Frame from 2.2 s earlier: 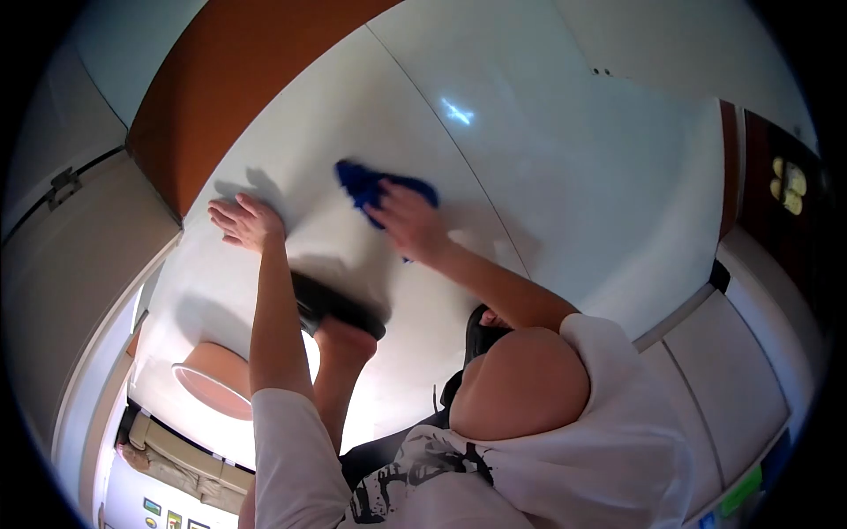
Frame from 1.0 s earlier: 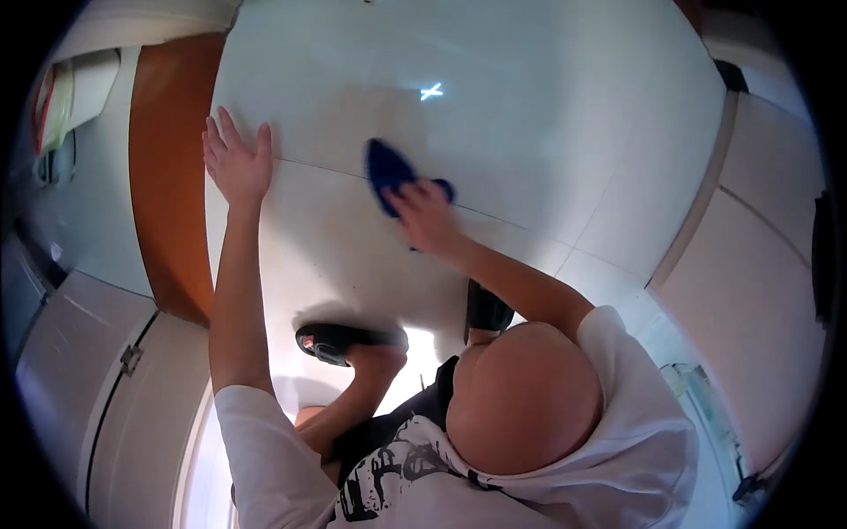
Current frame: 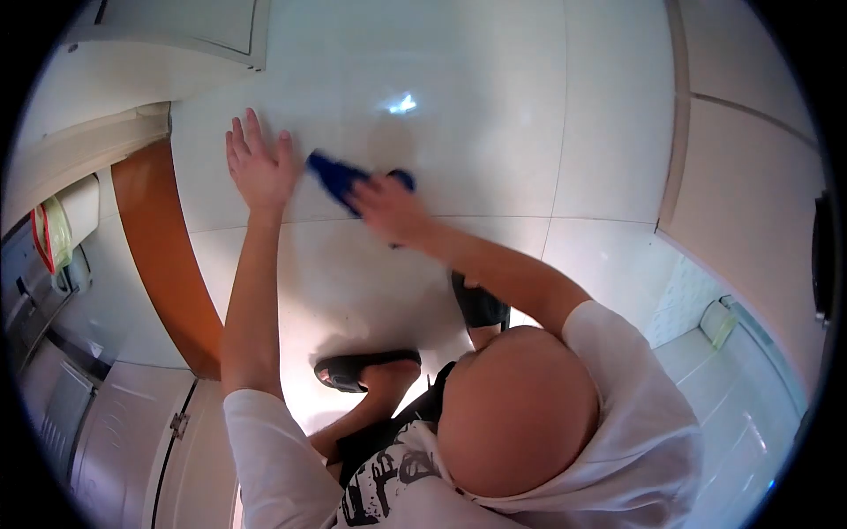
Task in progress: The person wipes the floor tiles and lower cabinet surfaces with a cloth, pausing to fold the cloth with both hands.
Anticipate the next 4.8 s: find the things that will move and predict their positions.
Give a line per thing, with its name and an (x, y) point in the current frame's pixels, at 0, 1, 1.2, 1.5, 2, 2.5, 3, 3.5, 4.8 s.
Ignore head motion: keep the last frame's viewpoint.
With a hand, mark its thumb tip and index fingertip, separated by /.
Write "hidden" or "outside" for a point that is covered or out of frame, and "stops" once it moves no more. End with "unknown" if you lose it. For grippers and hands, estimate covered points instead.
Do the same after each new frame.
dark blue cloth: (357, 189) (436, 121) (374, 169) (593, 153) (533, 66) (479, 63) (601, 64) (305, 112) (409, 6)
left hand: (285, 134)/(249, 109) (332, 128)/(300, 92) (324, 115)/(292, 79) (306, 139)/(266, 106) (326, 186)/(254, 163) (322, 203)/(245, 191) stops
right hand: (368, 213)/(354, 198) (427, 150)/(421, 126) (373, 189)/(359, 172) (594, 165)/(598, 141) (522, 70)/(521, 53) (485, 74)/(478, 59) (597, 52)/(605, 43) (307, 130)/(294, 120) (406, 13)/outside

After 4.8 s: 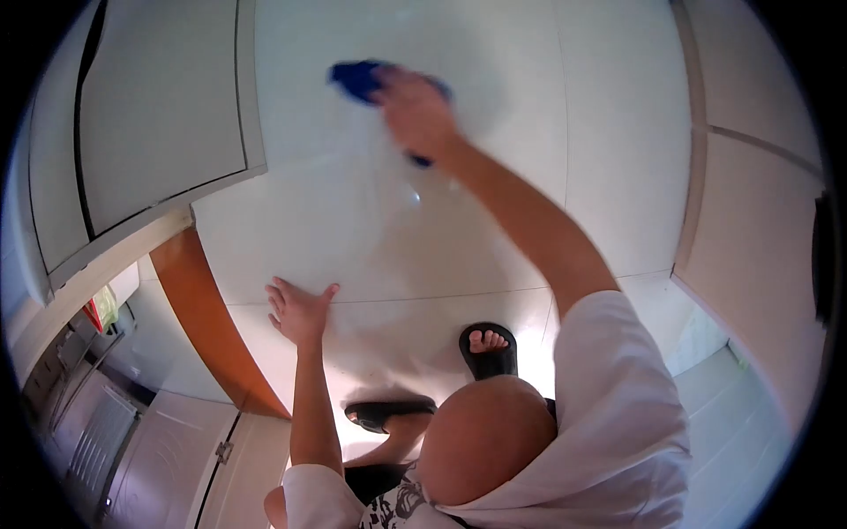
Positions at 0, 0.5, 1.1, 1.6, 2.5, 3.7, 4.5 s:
dark blue cloth: (389, 98) (663, 218) (352, 134) (422, 193) (444, 255) (606, 256) (519, 239)
left hand: (336, 290)/(272, 280) (337, 289)/(274, 280) (334, 288)/(272, 281) (275, 280)/(234, 283) (276, 280)/(234, 282) (353, 223)/(300, 187) (350, 220)/(294, 180)
right hand: (387, 107)/(375, 91) (661, 210)/(674, 205) (346, 155)/(330, 137) (432, 199)/(421, 186) (451, 267)/(439, 252) (602, 265)/(612, 246) (520, 254)/(520, 244)

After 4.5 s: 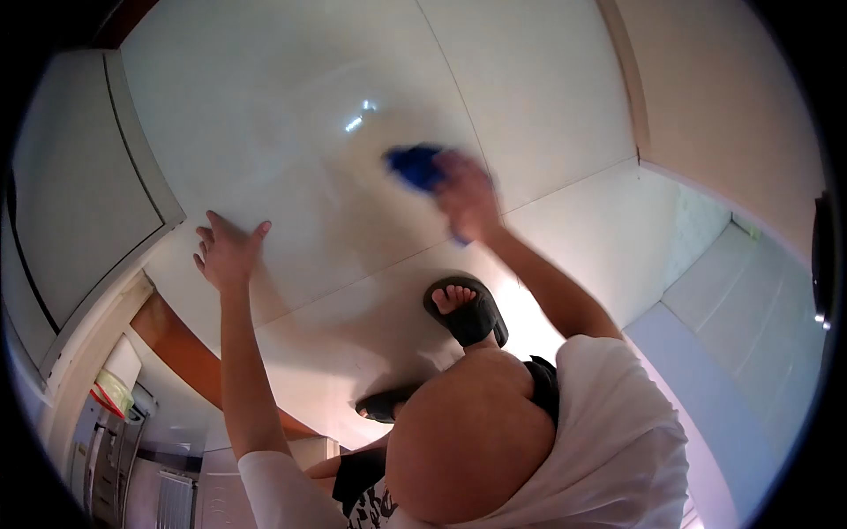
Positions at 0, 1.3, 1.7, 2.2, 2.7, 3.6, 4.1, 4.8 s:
dark blue cloth: (434, 179) (542, 34) (205, 155) (474, 50) (298, 187) (294, 243) (296, 230) (330, 179)
left hand: (265, 228)/(205, 213) (266, 226)/(205, 215) (264, 226)/(203, 214) (265, 226)/(203, 216) (248, 250)/(209, 251) (254, 269)/(248, 262) (264, 253)/(253, 244) (281, 254)/(280, 247)
right hand: (441, 193)/(437, 183) (528, 17)/(543, 6) (214, 177)/(201, 165) (471, 55)/(472, 28) (299, 212)/(280, 191) (340, 191)/(324, 189) (333, 194)/(324, 179) (405, 84)/(410, 77)

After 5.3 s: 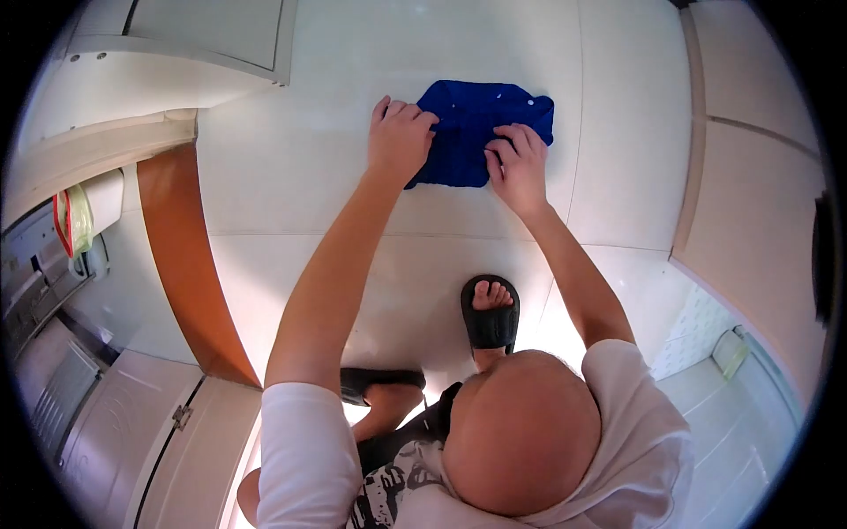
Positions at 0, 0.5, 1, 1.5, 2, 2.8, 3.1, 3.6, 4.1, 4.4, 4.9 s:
dark blue cloth: (475, 131) (458, 176) (463, 175) (495, 135) (470, 166) (470, 191) (470, 184) (483, 132) (475, 152) (488, 160) (483, 118)
left hand: (428, 132)/(434, 118) (385, 240)/(389, 237) (430, 169)/(421, 157) (417, 96)/(422, 106) (412, 186)/(400, 184) (420, 251)/(420, 224) (426, 222)/(427, 209) (421, 137)/(423, 125) (433, 152)/(430, 128) (436, 162)/(435, 146) (423, 122)/(439, 110)
right hand: (492, 152)/(493, 144) (486, 252)/(483, 245) (495, 184)/(501, 175) (567, 131)/(561, 135) (508, 225)/(513, 199) (533, 249)/(535, 242) (533, 232)/(536, 222) (544, 144)/(547, 134) (519, 148)/(513, 115) (532, 169)/(525, 151) (518, 170)/(517, 141)

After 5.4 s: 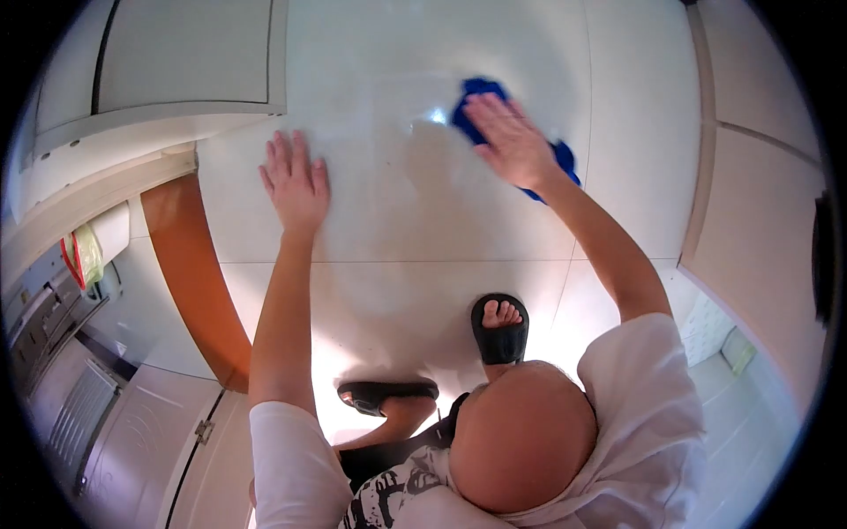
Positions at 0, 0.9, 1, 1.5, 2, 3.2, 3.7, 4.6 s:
dark blue cloth: (511, 138) (390, 200) (448, 191) (605, 161) (386, 109) (354, 180) (404, 258) (483, 190)
left hand: (318, 160)/(297, 131) (295, 173)/(268, 150) (295, 176)/(268, 153) (295, 173)/(269, 151) (293, 173)/(270, 149) (281, 179)/(259, 158) (277, 184)/(261, 160) (328, 157)/(301, 133)
right hand: (482, 145)/(471, 107) (364, 213)/(355, 177) (421, 192)/(426, 150) (603, 122)/(625, 110) (354, 108)/(349, 68) (326, 207)/(298, 188) (388, 267)/(373, 234) (456, 194)/(462, 156)

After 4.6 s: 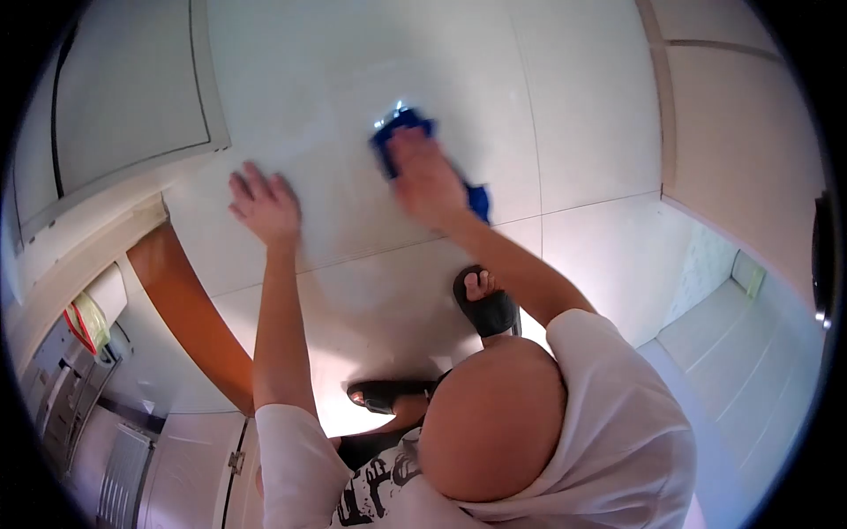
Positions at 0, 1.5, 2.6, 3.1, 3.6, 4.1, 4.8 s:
dark blue cloth: (426, 168) (626, 80) (583, 40) (588, 43) (590, 44) outside outside
left hand: (276, 176)/(248, 161) (320, 96)/(294, 67) (352, 96)/(289, 70) (486, 103)/(402, 98) (485, 102)/(401, 97) (447, 100)/(403, 83) (445, 103)/(403, 86)
right hand: (401, 178)/(397, 141) (618, 50)/(634, 42) (558, 39)/(563, 13) (556, 40)/(567, 14) (563, 42)/(568, 12) outside outside

